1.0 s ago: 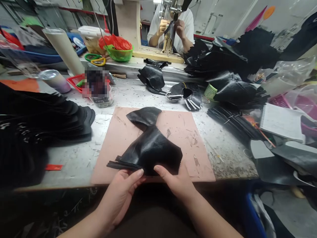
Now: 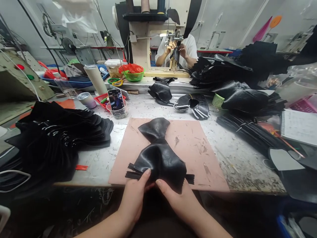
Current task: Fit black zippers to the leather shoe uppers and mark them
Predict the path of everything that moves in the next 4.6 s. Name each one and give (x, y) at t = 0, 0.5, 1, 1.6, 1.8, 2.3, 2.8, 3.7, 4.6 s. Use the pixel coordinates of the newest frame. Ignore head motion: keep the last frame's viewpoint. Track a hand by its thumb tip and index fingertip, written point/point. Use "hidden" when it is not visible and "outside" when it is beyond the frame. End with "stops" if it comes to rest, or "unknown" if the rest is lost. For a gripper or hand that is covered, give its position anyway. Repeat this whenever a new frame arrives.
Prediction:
black zipper strip: (156, 178) (154, 180) (152, 184) (154, 182) (156, 182) (154, 181) stops
left hand: (151, 168)/(151, 167) (147, 166)/(146, 158) (149, 168)/(150, 170) (151, 167)/(150, 160) (152, 168)/(149, 162) (151, 169)/(147, 163) (152, 170)/(149, 163) (152, 172)/(151, 165) (154, 170)/(154, 168)
right hand: (159, 179)/(161, 161) (160, 176)/(160, 165) (158, 184)/(155, 171) (164, 179)/(163, 165) (164, 180)/(164, 165) (167, 175)/(170, 160) (167, 175)/(169, 161) (166, 173)/(169, 160) (165, 174)/(166, 158)

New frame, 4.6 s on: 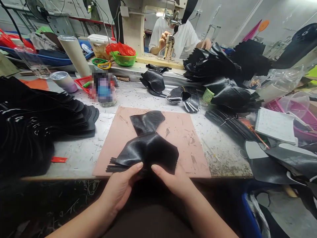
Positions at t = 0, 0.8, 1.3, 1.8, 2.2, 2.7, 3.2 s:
black leather shoe upper: (149, 144) (142, 143) (140, 144) stops
black zipper strip: (141, 172) (130, 168) (128, 168) (127, 168) (127, 168) (125, 168) (123, 166)
left hand: (142, 162)/(142, 160) (146, 165)/(144, 166) (148, 166)/(144, 167) (150, 168)/(146, 163) (148, 166)/(148, 171) (152, 171)/(149, 161) (151, 169)/(149, 158)
right hand: (154, 165)/(155, 149) (153, 164)/(151, 163) (153, 163)/(149, 161) (153, 164)/(151, 166) (154, 166)/(153, 166) (154, 166)/(153, 167) (157, 170)/(153, 169)

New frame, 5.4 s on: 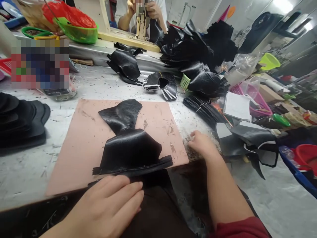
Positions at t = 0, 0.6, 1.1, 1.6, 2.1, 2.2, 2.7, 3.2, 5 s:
black leather shoe upper: (129, 140) (129, 140) (129, 140) (129, 140) (129, 140) (129, 140) (129, 140) (129, 140) (70, 187)
black zipper strip: (130, 180) (127, 173) (128, 173) (128, 174) (128, 174) (128, 174) (128, 174) (128, 174) (69, 216)
white marking pen: (191, 137) (164, 171) (162, 172) (162, 173) (163, 173) (163, 173) (163, 174) (163, 173) hidden
left hand: (132, 206)/(147, 199) (137, 190)/(141, 185) (137, 190)/(142, 184) (137, 191)/(142, 184) (138, 189)/(141, 185) (138, 190)/(141, 185) (138, 191)/(142, 185) (139, 189)/(141, 186) (56, 225)/(64, 211)
right hand: (193, 143)/(191, 137) (154, 169)/(149, 172) (154, 170)/(149, 173) (153, 171)/(149, 174) (154, 171)/(149, 173) (154, 170)/(149, 173) (154, 172)/(148, 175) (154, 171)/(149, 174) (93, 203)/(84, 215)

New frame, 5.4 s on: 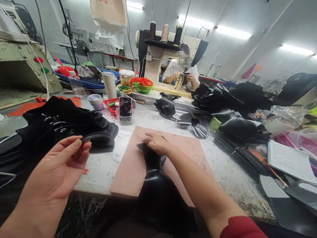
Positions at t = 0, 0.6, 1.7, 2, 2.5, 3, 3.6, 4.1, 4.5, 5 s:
black leather shoe upper: (156, 182) (160, 184) (177, 196) (186, 201) (188, 203) (190, 204) (187, 204) (185, 210) stops
black zipper strip: (92, 137) (132, 134) (182, 169) (190, 171) (193, 176) (193, 175) (195, 179) (193, 181) (192, 181) (193, 184)
left hand: (80, 144)/(76, 137) (131, 137)/(129, 135) (174, 178)/(174, 174) (183, 182)/(182, 176) (183, 183)/(183, 177) (186, 190)/(185, 180) (183, 189)/(182, 182) (183, 198)/(184, 196) (188, 202)/(184, 201) (181, 198)/(184, 201)
right hand: (150, 143)/(144, 144) (147, 153)/(143, 145) (176, 183)/(179, 195) (184, 185)/(189, 197) (187, 188)/(191, 199) (188, 187)/(196, 201) (193, 192)/(195, 200) (193, 198)/(196, 203) (192, 199)/(195, 206) (191, 197)/(195, 204)

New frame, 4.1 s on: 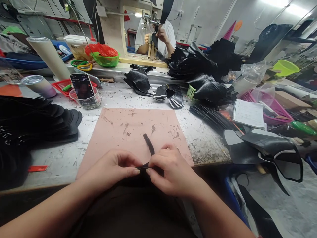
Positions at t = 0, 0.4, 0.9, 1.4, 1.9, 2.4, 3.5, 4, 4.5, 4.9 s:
black leather shoe upper: (144, 181) (143, 184) (145, 182) (145, 186) (149, 187) (158, 187) (161, 185) (161, 183) stops
black zipper strip: (152, 153) (152, 154) (154, 156) (143, 154) (149, 156) (158, 164) (161, 154) (164, 153) stops
left hand: (140, 172)/(143, 170) (144, 174)/(143, 174) (141, 172)/(146, 174) (142, 173)/(147, 182) (143, 177)/(148, 185) (148, 178)/(149, 180) (153, 168)/(148, 173) (153, 168)/(152, 170) (159, 167)/(158, 168) (158, 167)/(161, 169)
right hand: (151, 169)/(153, 173) (150, 170)/(153, 176) (150, 168)/(154, 173) (150, 178)/(152, 181) (150, 172)/(154, 176) (160, 169)/(160, 172) (160, 165)/(164, 171) (166, 164)/(171, 168) (165, 163)/(168, 166) (167, 162)/(167, 166)

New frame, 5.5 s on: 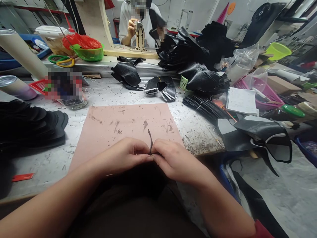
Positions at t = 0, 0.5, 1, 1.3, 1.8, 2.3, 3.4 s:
black zipper strip: (151, 147) (152, 139) (150, 155) (151, 157) (152, 160) (152, 148) (150, 155)
left hand: (153, 159)/(146, 164) (148, 148)/(143, 156) (146, 162)/(147, 164) (145, 164)/(146, 168) (148, 161)/(146, 163) (147, 158)/(148, 159) (150, 163)/(148, 164)
right hand: (154, 154)/(154, 159) (156, 150)/(155, 152) (153, 163)/(157, 170) (155, 160)/(163, 168) (154, 165)/(159, 170) (156, 153)/(154, 155) (153, 160)/(157, 165)

